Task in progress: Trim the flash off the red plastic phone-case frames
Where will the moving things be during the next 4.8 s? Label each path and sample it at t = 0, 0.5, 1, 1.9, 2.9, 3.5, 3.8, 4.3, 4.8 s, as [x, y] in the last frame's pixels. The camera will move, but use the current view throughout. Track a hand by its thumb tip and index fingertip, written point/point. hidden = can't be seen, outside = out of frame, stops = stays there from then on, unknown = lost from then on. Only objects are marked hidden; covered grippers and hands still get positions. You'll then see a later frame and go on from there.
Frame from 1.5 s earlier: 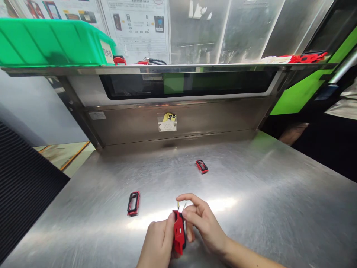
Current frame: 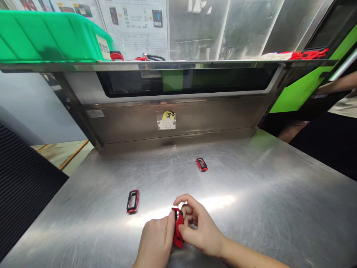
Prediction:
red and black phone-case frame: [178, 228] [177, 228] [177, 227] [178, 228] [178, 227] [171, 222] [172, 220] [174, 223] [175, 223]
left hand: [172, 213]/[172, 245] [173, 214]/[173, 247] [173, 209]/[180, 248] [173, 214]/[173, 248] [173, 211]/[174, 250] [175, 206]/[181, 239] [169, 204]/[177, 234] [169, 204]/[178, 213] [170, 205]/[179, 213]
right hand: [181, 231]/[173, 210] [180, 230]/[173, 210] [174, 228]/[173, 210] [182, 230]/[174, 212] [183, 230]/[175, 209] [174, 255]/[167, 207] [173, 238]/[172, 202] [177, 223]/[173, 199] [178, 221]/[173, 200]

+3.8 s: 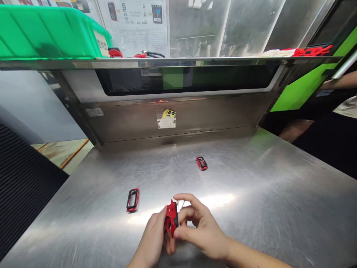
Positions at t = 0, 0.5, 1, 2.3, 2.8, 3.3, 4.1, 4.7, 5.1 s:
red and black phone-case frame: [172, 219] [174, 222] [175, 222] [172, 218] [175, 217] [175, 217] [176, 227] [176, 226] [173, 223]
left hand: [169, 203]/[177, 233] [169, 203]/[178, 212] [170, 204]/[179, 212] [166, 223]/[169, 200] [170, 207]/[177, 202] [172, 208]/[176, 202] [178, 211]/[181, 241] [174, 206]/[183, 233] [169, 205]/[175, 225]
right hand: [173, 237]/[172, 201] [177, 222]/[173, 198] [178, 221]/[173, 199] [181, 231]/[175, 206] [181, 217]/[172, 204] [181, 217]/[173, 204] [180, 211]/[177, 202] [180, 211]/[178, 203] [183, 204]/[179, 201]

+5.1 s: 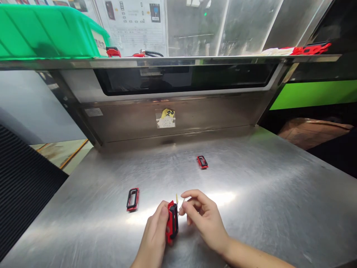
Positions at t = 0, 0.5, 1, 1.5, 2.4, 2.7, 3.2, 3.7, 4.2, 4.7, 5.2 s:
red and black phone-case frame: [172, 222] [173, 226] [173, 224] [171, 224] [173, 216] [175, 223] [172, 226] [171, 219] [167, 224] [157, 212] [166, 219]
small metal clippers with yellow lever: [179, 205] [177, 203] [178, 202] [178, 202] [177, 200] [176, 201] [176, 202] [176, 201] [177, 203] [178, 207] [182, 213]
left hand: [168, 204]/[174, 224] [170, 204]/[178, 223] [170, 200]/[183, 230] [168, 201]/[179, 231] [181, 210]/[179, 215] [176, 205]/[184, 215] [182, 207]/[189, 229] [175, 203]/[179, 225] [170, 207]/[177, 236] [157, 196]/[166, 213] [168, 198]/[175, 218]
right hand: [182, 203]/[178, 200] [178, 205]/[170, 213] [181, 211]/[170, 219] [179, 205]/[179, 222] [177, 200]/[182, 216] [175, 202]/[182, 220] [171, 204]/[177, 220] [175, 203]/[179, 220] [178, 201]/[176, 204] [185, 212]/[174, 203] [182, 216]/[179, 216]

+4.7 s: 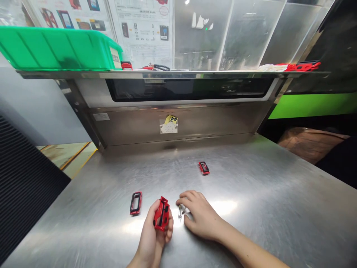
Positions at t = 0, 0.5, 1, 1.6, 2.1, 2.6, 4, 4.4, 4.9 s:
red and black phone-case frame: [162, 214] [170, 223] [165, 218] [166, 218] [169, 220] [169, 221] [164, 217] [165, 219] [164, 220]
small metal clippers with yellow lever: [181, 211] [186, 216] [178, 206] [182, 212] [174, 221] [174, 224] [189, 203] [183, 203] [183, 203]
left hand: [161, 199]/[170, 216] [173, 201]/[179, 222] [164, 200]/[172, 217] [164, 201]/[175, 220] [167, 204]/[169, 234] [168, 204]/[171, 234] [161, 200]/[172, 219] [166, 201]/[173, 220] unknown
right hand: [188, 217]/[176, 208] [185, 220]/[182, 221] [182, 216]/[176, 204] [181, 219]/[182, 210] [176, 231]/[173, 220] [175, 231]/[171, 226] [188, 207]/[189, 211] unknown

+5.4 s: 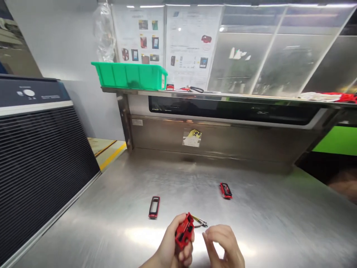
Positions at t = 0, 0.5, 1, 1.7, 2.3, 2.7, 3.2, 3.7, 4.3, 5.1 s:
red and black phone-case frame: [185, 230] [149, 186] [150, 199] [136, 201] stops
red and black phone-case frame: [225, 191] [225, 191] [225, 190] [203, 199] [192, 227] [193, 234] [192, 236] [194, 235] [196, 239] [195, 240]
left hand: [185, 212]/[192, 242] [153, 186]/[150, 187] [158, 192]/[148, 194] [160, 191]/[155, 185] [189, 220]/[193, 231] [188, 229]/[194, 234] [183, 227]/[189, 208] [193, 240]/[196, 211] [197, 230]/[196, 246] [197, 234]/[198, 240]
right hand: [209, 235]/[206, 238] [223, 196]/[224, 188] [225, 201]/[222, 192] [208, 205]/[204, 210] [199, 242]/[194, 249] [201, 256]/[192, 252] [200, 255]/[194, 255] [205, 249]/[195, 258] [200, 233]/[205, 257] [200, 238]/[199, 258]

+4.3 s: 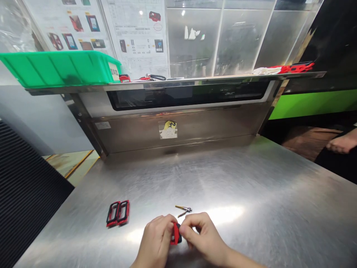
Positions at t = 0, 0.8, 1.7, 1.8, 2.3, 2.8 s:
left hand: [175, 224]/[178, 238] [174, 229]/[180, 232] [176, 214]/[177, 253] [176, 213]/[178, 254] [177, 214]/[177, 254] [178, 215]/[177, 255]
right hand: [176, 228]/[185, 247] [177, 233]/[179, 250] [177, 219]/[182, 239] [177, 218]/[182, 238] [176, 233]/[178, 248] [176, 233]/[178, 249]

